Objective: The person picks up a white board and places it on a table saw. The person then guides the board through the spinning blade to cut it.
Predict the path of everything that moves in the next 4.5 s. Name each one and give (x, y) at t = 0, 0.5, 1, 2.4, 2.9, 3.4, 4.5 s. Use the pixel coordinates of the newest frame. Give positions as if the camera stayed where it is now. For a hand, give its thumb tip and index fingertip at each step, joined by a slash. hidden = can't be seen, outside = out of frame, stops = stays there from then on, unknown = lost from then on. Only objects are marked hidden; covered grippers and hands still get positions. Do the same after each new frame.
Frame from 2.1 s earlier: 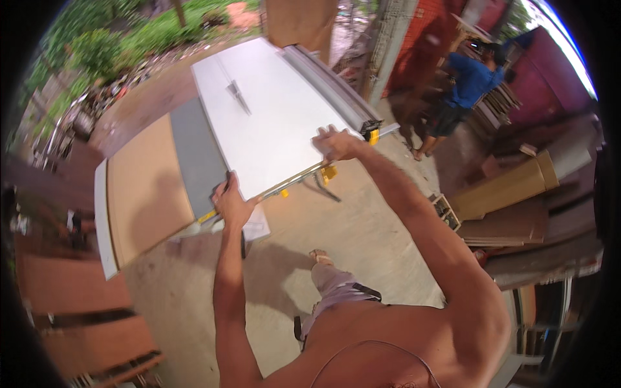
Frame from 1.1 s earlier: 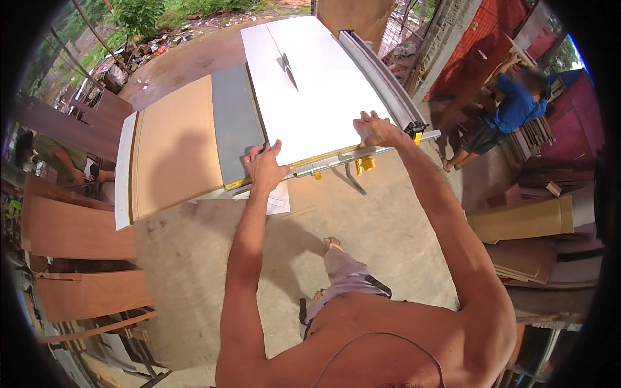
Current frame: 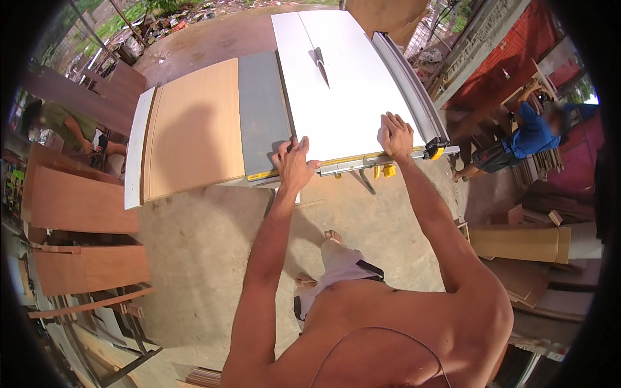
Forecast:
large white board: (340, 85) (337, 84) (337, 79) (336, 75) (331, 71) (326, 66) (328, 60)
left hand: (318, 164)/(305, 139) (316, 161)/(303, 136) (317, 157)/(303, 133) (315, 149)/(301, 125) (316, 143)/(301, 121) (320, 138)/(305, 118) (315, 132)/(300, 112)
right hand: (385, 128)/(385, 115) (385, 124)/(383, 113) (385, 121)/(383, 109) (382, 114)/(380, 103) (380, 109)/(379, 99) (382, 104)/(381, 95) (377, 100)/(376, 90)

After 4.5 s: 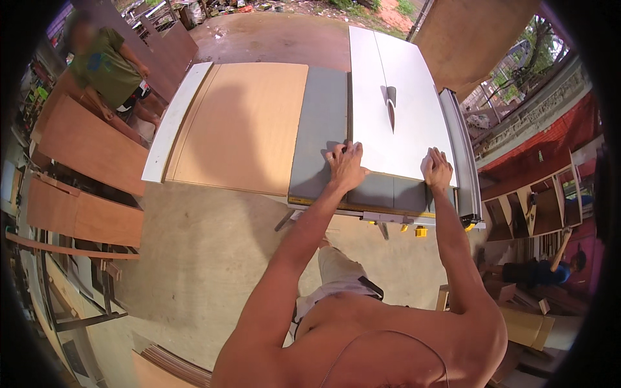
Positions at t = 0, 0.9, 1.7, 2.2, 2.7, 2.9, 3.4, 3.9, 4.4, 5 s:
left hand: (366, 171)/(358, 147) (366, 168)/(358, 142) (364, 166)/(358, 139) (364, 164)/(357, 138) (365, 162)/(358, 137) (365, 161)/(358, 135) (366, 158)/(358, 133) (365, 155)/(358, 131) stops

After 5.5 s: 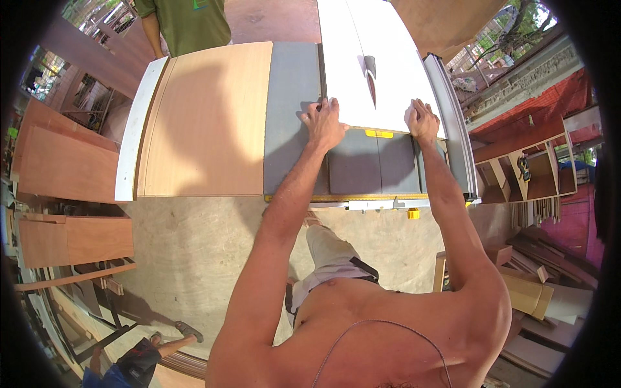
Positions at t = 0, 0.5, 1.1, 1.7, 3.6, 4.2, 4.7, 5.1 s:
left hand: (344, 128)/(333, 102) (344, 126)/(333, 100) (344, 124)/(333, 99) (344, 122)/(332, 97) (344, 117)/(332, 93) (344, 115)/(332, 92) (345, 114)/(333, 90) (343, 108)/(332, 84)

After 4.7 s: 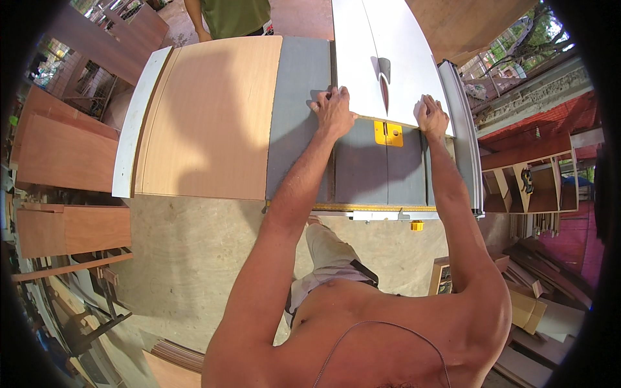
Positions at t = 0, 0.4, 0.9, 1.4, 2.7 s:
large white board: (393, 61) (395, 61) (405, 56) (408, 55) (429, 27)
left hand: (353, 117)/(343, 91) (352, 110)/(342, 85) (342, 98)/(330, 74) (305, 105)/(287, 82) (225, 221)/(223, 217)

